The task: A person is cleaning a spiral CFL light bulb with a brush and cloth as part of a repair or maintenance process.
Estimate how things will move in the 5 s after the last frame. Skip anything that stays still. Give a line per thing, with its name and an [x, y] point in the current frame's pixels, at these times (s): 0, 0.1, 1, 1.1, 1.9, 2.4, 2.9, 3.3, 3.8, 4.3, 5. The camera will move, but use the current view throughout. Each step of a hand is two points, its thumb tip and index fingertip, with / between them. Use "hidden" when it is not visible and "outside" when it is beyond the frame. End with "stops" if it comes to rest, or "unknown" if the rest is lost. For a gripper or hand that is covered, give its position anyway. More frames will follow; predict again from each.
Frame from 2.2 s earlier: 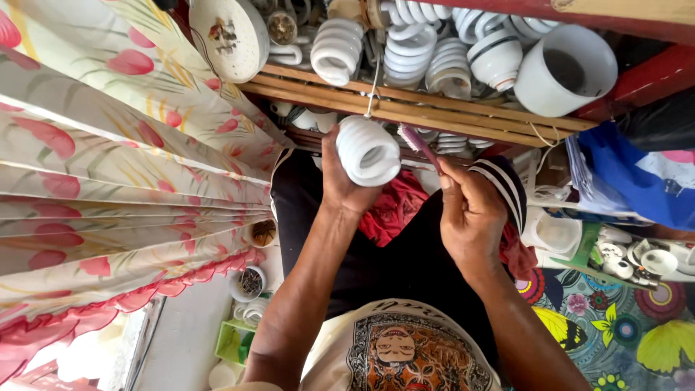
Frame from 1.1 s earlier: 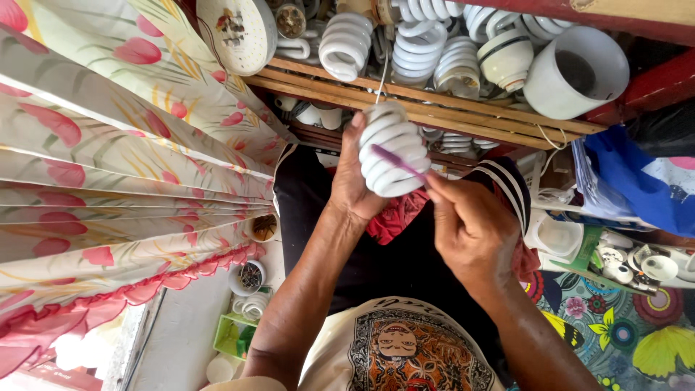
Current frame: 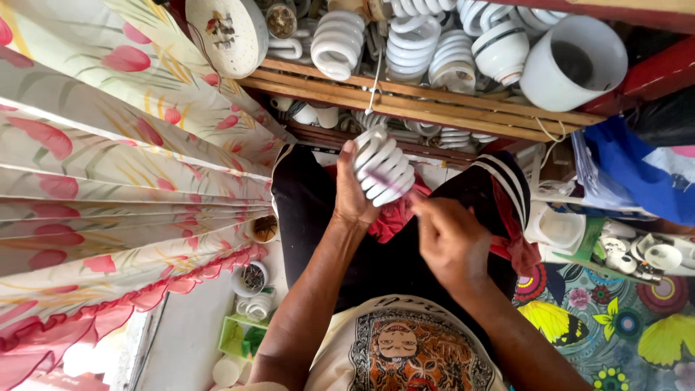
white spiral CFL bulb: [381, 166] [385, 169] [385, 164] [383, 161] [385, 157] [382, 157] [372, 148] [369, 151] [375, 149] stops
purple toothbrush: [402, 191] [422, 175] [435, 182] [400, 206] [421, 186] [420, 178] [416, 188] [422, 180] [412, 173] [415, 164] [412, 172]
left hand: [355, 125]/[383, 139] [353, 128]/[382, 140] [366, 124]/[377, 141] [357, 117]/[379, 125] [351, 126]/[376, 127] [355, 130]/[379, 130] [338, 119]/[359, 131] [335, 121]/[356, 133] [344, 135]/[368, 138] [348, 139]/[371, 147] [346, 126]/[368, 137]
right hand: [418, 203]/[410, 207] [437, 187]/[430, 184] [439, 207]/[434, 214] [419, 215]/[414, 220] [436, 196]/[429, 201] [430, 188]/[426, 185] [429, 201]/[422, 201] [444, 193]/[433, 186] [424, 186]/[421, 179] [426, 177]/[423, 171] [426, 184]/[425, 192]

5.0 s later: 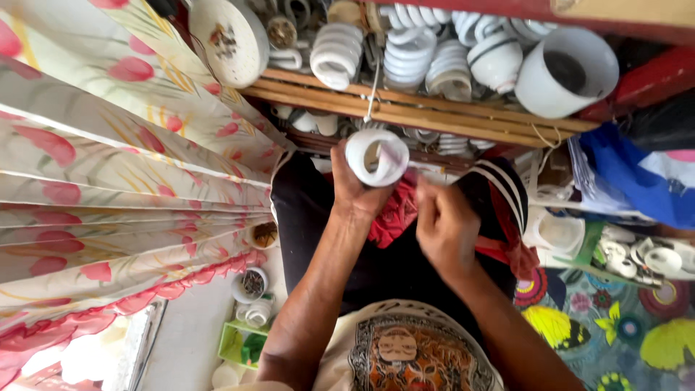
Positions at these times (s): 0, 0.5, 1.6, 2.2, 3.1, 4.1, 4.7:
white spiral CFL bulb: [377, 156] [380, 160] [386, 151] [386, 146] [388, 150] [392, 157] [380, 153]
purple toothbrush: [410, 175] [413, 176] [416, 169] [404, 185] [415, 176] [418, 167] [409, 191]
left hand: [345, 131]/[366, 142] [349, 136]/[373, 135] [355, 126]/[377, 126] [350, 131]/[375, 129] [354, 124]/[374, 129] [380, 134]/[386, 145] [339, 123]/[363, 125]
right hand: [425, 186]/[424, 195] [428, 186]/[424, 193] [425, 190]/[420, 188] [416, 206]/[413, 200] [428, 198]/[429, 207] [428, 185]/[426, 184] [428, 212]/[423, 207]

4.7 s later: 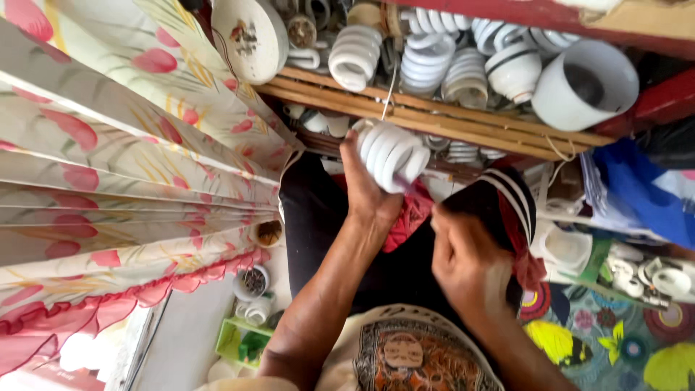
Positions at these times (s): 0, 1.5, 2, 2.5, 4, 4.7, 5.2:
white spiral CFL bulb: [391, 155] [404, 155] [407, 159] [405, 149] [387, 152] [396, 156] [403, 157]
purple toothbrush: [419, 195] [441, 175] [434, 187] [419, 191] [433, 188] [435, 194] [432, 200]
left hand: [351, 123]/[375, 126] [369, 113]/[402, 120] [376, 113]/[397, 134] [376, 112]/[416, 115] [359, 117]/[385, 120] [374, 119]/[406, 127] [381, 118]/[415, 128]
right hand: [438, 218]/[433, 212] [452, 181]/[442, 174] [439, 191]/[434, 191] [418, 205]/[417, 198] [447, 207]/[442, 195] [448, 208]/[440, 198] [452, 210]/[442, 203]

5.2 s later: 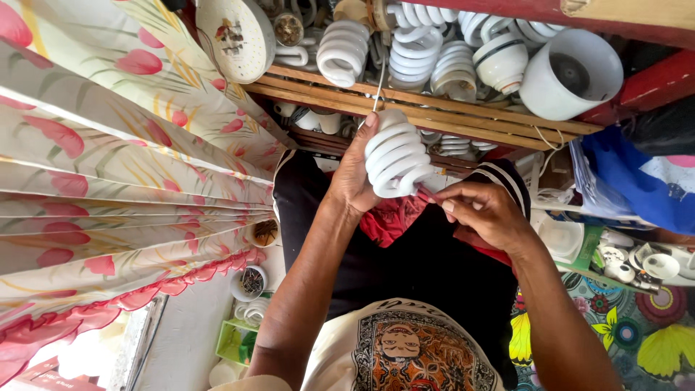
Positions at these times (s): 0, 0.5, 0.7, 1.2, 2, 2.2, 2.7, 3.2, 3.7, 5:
white spiral CFL bulb: [395, 154] [392, 145] [387, 147] [386, 147] [391, 152] [392, 152] [398, 152] [383, 147] stops
purple toothbrush: [426, 195] [440, 173] [422, 182] [410, 183] [417, 181] [428, 167] [433, 165] [415, 162] [411, 173] [418, 154]
left hand: [373, 115]/[407, 124] [374, 97]/[383, 112] [371, 101]/[376, 119] [365, 106]/[380, 114] [371, 111]/[377, 133] [368, 104]/[388, 122] [366, 102]/[392, 118] [351, 110]/[375, 123] [352, 109]/[372, 123] [355, 106]/[383, 117]
right hand: [445, 205]/[435, 198] [449, 183]/[446, 172] [424, 191]/[424, 183] [415, 193]/[408, 183] [416, 186]/[413, 178] [433, 173]/[431, 165] [432, 176]/[430, 167] [421, 173]/[431, 166] [419, 182]/[425, 180] [422, 168]/[434, 172]

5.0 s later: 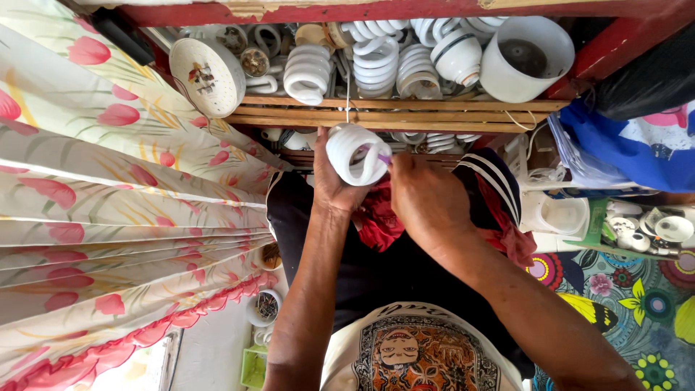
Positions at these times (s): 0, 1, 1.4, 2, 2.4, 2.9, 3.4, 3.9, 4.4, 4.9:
purple toothbrush: [387, 160] [385, 162] [393, 169] [392, 176] [398, 171] [398, 178] [403, 175] [389, 190] [391, 186] [385, 194]
left hand: [324, 124]/[353, 130] [309, 124]/[339, 123] [320, 128]/[343, 132] [319, 136]/[334, 156] [328, 128]/[344, 140] [324, 125]/[347, 134] [334, 126]/[354, 127] [327, 115]/[347, 132] [326, 120]/[350, 126] [323, 127]/[346, 131]
right hand: [393, 172]/[404, 174] [396, 176]/[403, 180] [409, 180]/[413, 182] [397, 188]/[400, 187] [412, 180]/[416, 185] [401, 187]/[406, 186] [408, 181]/[411, 179] [392, 198]/[392, 194] [395, 196]/[393, 191] [392, 204]/[388, 200]

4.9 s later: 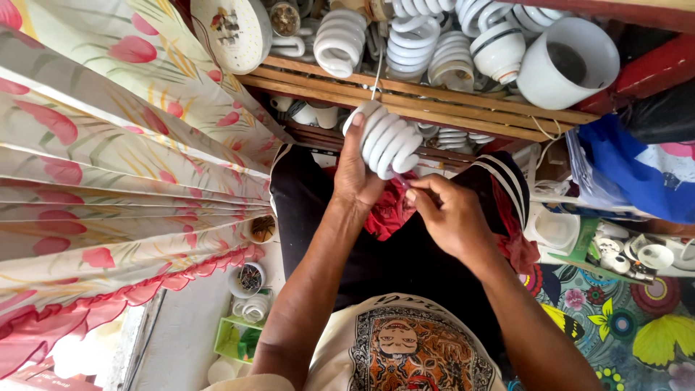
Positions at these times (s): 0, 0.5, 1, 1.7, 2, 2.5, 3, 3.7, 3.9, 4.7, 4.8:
white spiral CFL bulb: [386, 140] [385, 139] [387, 140] [372, 135] [392, 142] [397, 134] [389, 138] [390, 142] [390, 146] [394, 138] [392, 140]
purple toothbrush: [403, 181] [416, 172] [416, 172] [430, 173] [419, 176] [430, 164] [413, 172] [424, 160] [428, 167] [416, 173] [419, 177]
left hand: [362, 98]/[383, 108] [369, 93]/[375, 117] [370, 92]/[374, 118] [343, 103]/[369, 102] [370, 103]/[399, 107] [365, 100]/[391, 118] [363, 67]/[381, 105] [368, 97]/[393, 109] [368, 102]/[392, 115] [367, 87]/[383, 112] [364, 85]/[383, 108]
right hand: [408, 193]/[405, 188] [419, 181]/[421, 179] [419, 180]/[421, 176] [445, 196]/[446, 190] [426, 183]/[425, 177] [442, 174]/[436, 173] [419, 185]/[415, 175] [437, 172]/[428, 163] [441, 181]/[433, 175] [421, 182]/[418, 178] [429, 188]/[425, 182]

